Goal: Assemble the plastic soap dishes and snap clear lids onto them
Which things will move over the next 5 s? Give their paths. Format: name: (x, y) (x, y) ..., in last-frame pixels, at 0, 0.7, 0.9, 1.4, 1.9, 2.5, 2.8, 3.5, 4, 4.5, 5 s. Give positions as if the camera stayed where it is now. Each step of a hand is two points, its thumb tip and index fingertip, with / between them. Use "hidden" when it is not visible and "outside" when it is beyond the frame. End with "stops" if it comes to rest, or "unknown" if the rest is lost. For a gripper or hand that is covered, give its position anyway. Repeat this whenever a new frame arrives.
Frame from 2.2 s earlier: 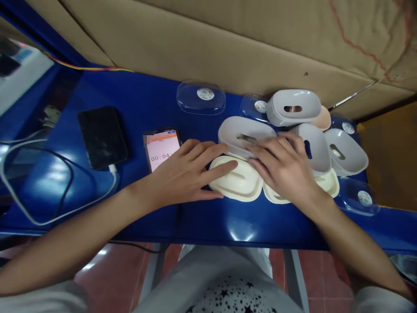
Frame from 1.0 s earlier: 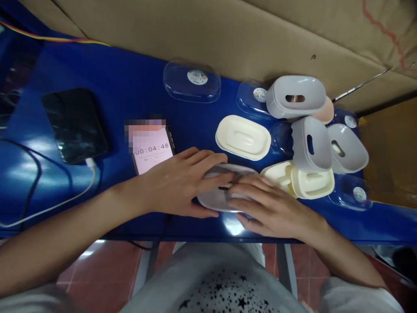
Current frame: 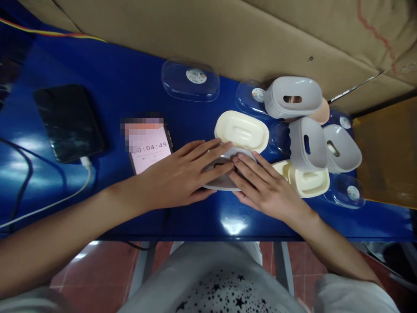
grey slotted soap dish: (228, 170) (229, 173) (229, 176) (228, 170) (229, 175) (227, 180) (230, 185) (229, 181) (269, 158) (264, 140) (264, 140)
grey slotted soap dish: (308, 144) (323, 147) (320, 148) (320, 148) (320, 148) (320, 148) (320, 148) (320, 148) (320, 148) (320, 148) (337, 133)
cream soap dish base: (242, 131) (242, 131) (242, 131) (242, 131) (242, 131) (242, 131) (242, 131) (242, 131) (224, 125) (230, 177) (230, 177)
clear lid with sticker: (280, 136) (280, 139) (280, 143) (278, 138) (231, 174) (228, 179) (230, 183) (230, 180) (272, 155) (265, 138) (265, 138)
left hand: (212, 184)/(235, 166) (215, 192)/(233, 174) (214, 192)/(233, 175) (216, 190)/(233, 153) (229, 196)/(239, 143) (224, 203)/(244, 151) (219, 204)/(248, 164) (222, 197)/(244, 155) (206, 157)/(220, 140) (215, 194)/(212, 194) (213, 189)/(231, 162)
right hand: (236, 189)/(227, 173) (274, 155)/(281, 128) (272, 162)/(280, 126) (262, 149)/(278, 118) (225, 208)/(230, 156) (230, 203)/(222, 171) (227, 209)/(219, 182) (232, 201)/(221, 176) (266, 176)/(271, 139) (298, 150)/(309, 112) (321, 156)/(329, 126)

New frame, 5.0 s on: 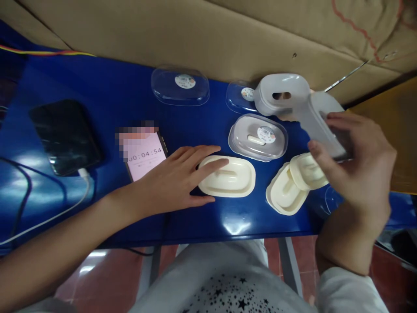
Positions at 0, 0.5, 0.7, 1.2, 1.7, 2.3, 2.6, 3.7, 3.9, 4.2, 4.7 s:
grey slotted soap dish: (324, 124) (224, 178) (224, 178) (225, 178) (226, 176) (230, 179) (231, 182) (225, 169) (224, 167) (222, 165) (220, 166)
cream soap dish base: (309, 171) (309, 171) (309, 171) (310, 170) (301, 140) stops
clear lid with sticker: (334, 200) (334, 200) (334, 200) (334, 200) (334, 200) (341, 219) (326, 211) (257, 205) (224, 179) (220, 166) (219, 166)
left hand: (210, 191)/(226, 162) (210, 197)/(230, 164) (210, 194)/(226, 165) (211, 194)/(230, 164) (212, 195)/(230, 161) (216, 201)/(236, 162) (215, 200)/(235, 161) (211, 187)/(224, 144) (212, 188)/(220, 136) (213, 188)/(222, 137) (209, 185)/(224, 146)
right hand: (312, 148)/(316, 118) (235, 196)/(219, 190) (243, 199)/(226, 187) (311, 193)/(310, 166) (337, 196)/(348, 176) (315, 214)/(329, 185) (315, 206)/(331, 180) (274, 217)/(284, 175) (237, 203)/(232, 164) (225, 192)/(219, 152) (225, 194)/(219, 152)

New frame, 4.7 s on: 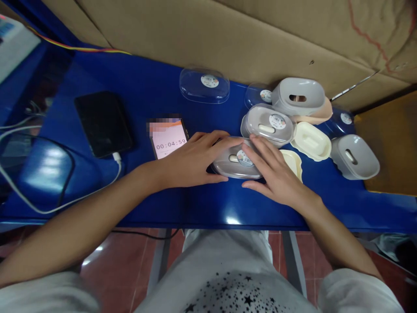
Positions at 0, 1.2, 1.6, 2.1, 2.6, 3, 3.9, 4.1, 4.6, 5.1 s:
grey slotted soap dish: (267, 127) (267, 127) (275, 127) (278, 129) stops
grey slotted soap dish: (237, 159) (213, 119) stops
grey slotted soap dish: (298, 96) (298, 96) (298, 96) (298, 96) (311, 126) (260, 171) (252, 177) (252, 176) (254, 174) (254, 170)
cream soap dish base: (292, 164) (272, 173) (253, 169) (253, 177) (255, 170) hidden hidden hidden hidden hidden
clear lid with sticker: (268, 124) (268, 124) (276, 124) (280, 126) stops
clear lid with sticker: (238, 157) (214, 116) stops
clear lid with sticker: (260, 96) (260, 96) (260, 96) (260, 96) (260, 96) (260, 96) (260, 96) (260, 96) (282, 95) (256, 167)
left hand: (226, 176)/(243, 141) (249, 166)/(269, 153) (244, 181)/(253, 163) (238, 190)/(252, 173) (238, 185)/(253, 150) (233, 191)/(258, 142) (237, 193)/(252, 165) (236, 192)/(252, 164) (238, 193)/(259, 150) (247, 191)/(256, 134)
right hand: (242, 185)/(243, 143) (293, 155)/(279, 148) (277, 152)/(284, 127) (308, 138)/(303, 115) (302, 159)/(316, 136) (264, 191)/(254, 186) (301, 138)/(296, 115) (297, 111)/(281, 100) (292, 111)/(292, 89) (269, 190)/(271, 165)

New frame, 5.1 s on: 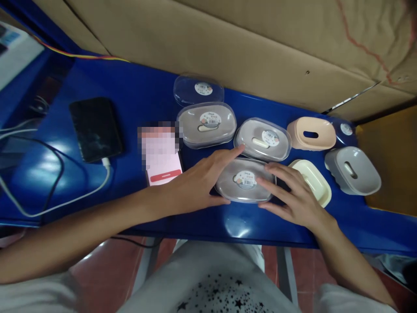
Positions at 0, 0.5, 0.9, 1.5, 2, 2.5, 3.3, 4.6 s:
grey slotted soap dish: (244, 181) (245, 181) (245, 181) (244, 183) (266, 158) (266, 153) stops
peach slotted soap dish: (311, 134) (311, 134) (311, 134) (311, 134) (311, 134) (311, 134) (311, 134) (252, 200)
cream soap dish base: (313, 181) (313, 181) (313, 181) (313, 181) (313, 181) (316, 190) (268, 198) hidden
clear lid with sticker: (245, 179) (246, 179) (247, 179) (245, 181) (268, 156) (268, 151) stops
clear lid with sticker: (199, 90) (199, 90) (199, 90) (199, 90) (200, 92) (184, 74) (259, 193) (252, 171)
left hand: (235, 204)/(245, 146) (231, 199)/(251, 161) (235, 208)/(251, 163) (233, 207)/(248, 169) (192, 101)/(198, 85) (186, 99)/(179, 63) (243, 215)/(250, 177) (236, 203)/(248, 159)
right hand: (260, 202)/(259, 179) (261, 204)/(258, 179) (257, 205)/(254, 181) (258, 202)/(243, 195) (274, 179)/(279, 155) (296, 192)/(293, 170) (278, 202)/(270, 181) (243, 218)/(233, 203)

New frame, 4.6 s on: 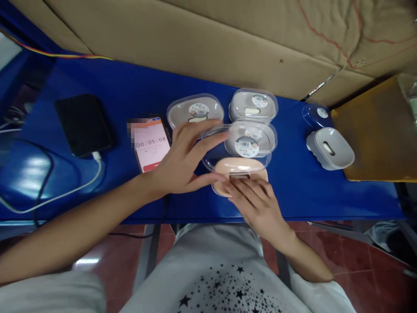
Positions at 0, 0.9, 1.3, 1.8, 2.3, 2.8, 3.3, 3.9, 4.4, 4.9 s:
grey slotted soap dish: (330, 148) (330, 148) (330, 148) (330, 148) (330, 148) (332, 151) (244, 191) (249, 180) (239, 181) (236, 179)
peach slotted soap dish: (240, 177) (241, 175) (241, 177) (242, 179) (287, 165) (288, 127) stops
cream soap dish base: hidden hidden hidden hidden hidden hidden (329, 155) (250, 180) (223, 197) (237, 177)
clear lid with sticker: (236, 148) (242, 173) (243, 175) (244, 178) (290, 164) (291, 125) stops
left hand: (225, 179)/(231, 136) (233, 199)/(235, 166) (232, 200)/(245, 165) (230, 198)/(247, 167) (226, 190)/(242, 170) (224, 187)/(240, 173) (226, 208)/(238, 188) (232, 204)/(235, 181) (223, 212)/(239, 185) (222, 203)/(241, 170)
right hand: (236, 199)/(224, 183) (257, 192)/(259, 167) (259, 194)/(262, 174) (259, 195)/(265, 177) (287, 184)/(308, 164) (330, 168)/(332, 160) (276, 199)/(273, 182) (265, 209)/(256, 205) (255, 199)/(251, 182) (249, 198)/(242, 183)

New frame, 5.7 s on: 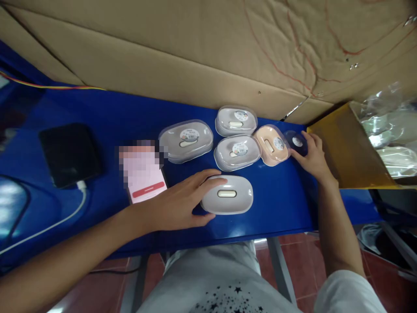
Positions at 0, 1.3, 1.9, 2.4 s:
clear lid with sticker: (296, 143) (226, 189) (228, 189) (229, 193)
right hand: (289, 149)/(300, 132) (229, 213)/(224, 184) (233, 213)/(228, 177) (231, 216)/(227, 180)

